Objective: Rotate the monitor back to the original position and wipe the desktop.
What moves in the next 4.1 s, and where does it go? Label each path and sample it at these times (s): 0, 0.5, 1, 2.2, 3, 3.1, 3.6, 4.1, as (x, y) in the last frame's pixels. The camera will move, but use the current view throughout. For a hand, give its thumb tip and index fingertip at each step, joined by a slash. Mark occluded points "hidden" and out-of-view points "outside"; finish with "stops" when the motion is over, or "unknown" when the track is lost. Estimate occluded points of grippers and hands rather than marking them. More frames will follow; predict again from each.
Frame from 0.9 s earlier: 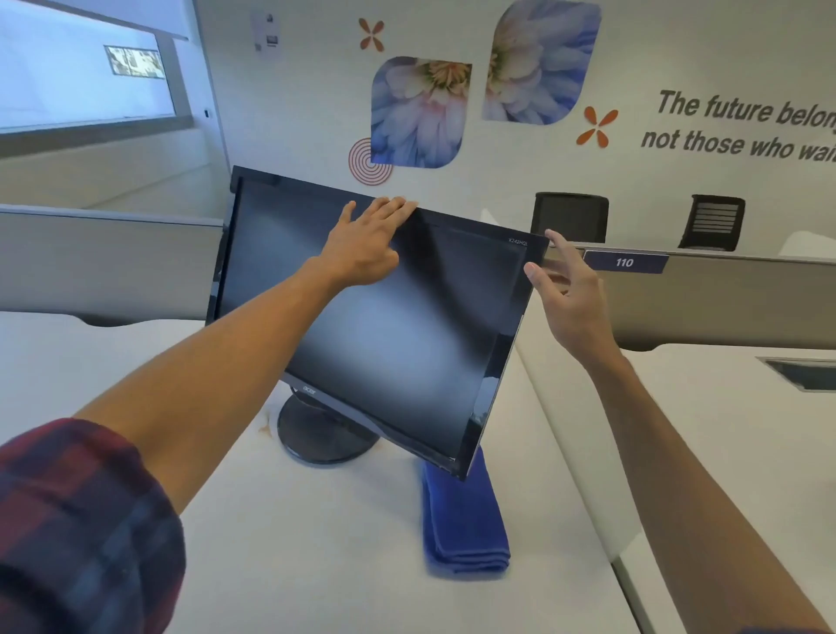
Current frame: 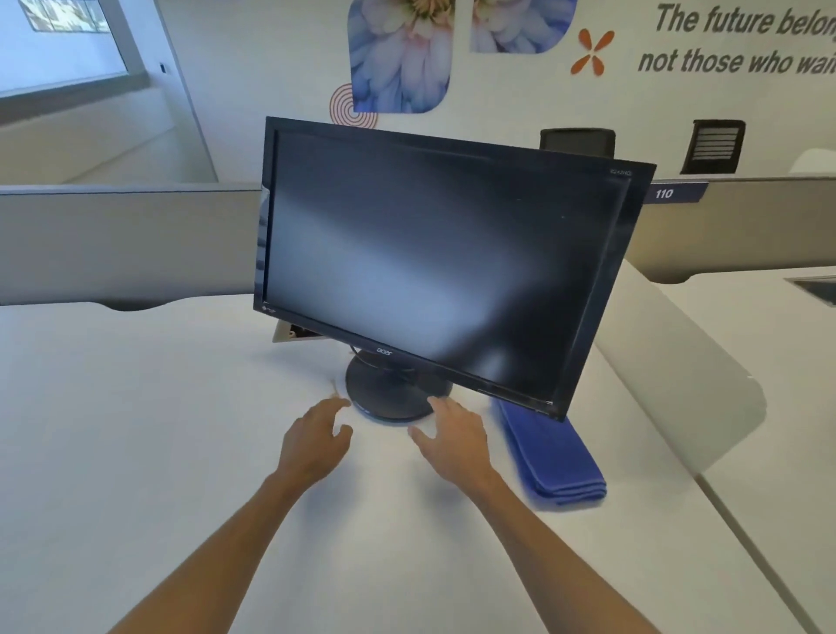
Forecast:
black Acer monitor: (431, 261) (432, 256) (441, 256) (373, 232) (362, 240) stops
folded blue cloth: (553, 454) (553, 454) (553, 454) (553, 454) (553, 454) (553, 454) (536, 435) (530, 411)
left hand: (348, 422)/(346, 398) (367, 411)/(354, 387) (371, 413)/(352, 398) (354, 414)/(354, 400) (350, 443)/(334, 417) (339, 450)/(324, 423) (330, 454)/(317, 434) (331, 453)/(318, 433)
right hand: (410, 420)/(432, 392) (388, 413)/(433, 384) (396, 407)/(430, 381) (405, 395)/(418, 359) (442, 402)/(451, 377) (474, 402)/(484, 379) (508, 433)/(525, 399) (525, 403)/(525, 376)

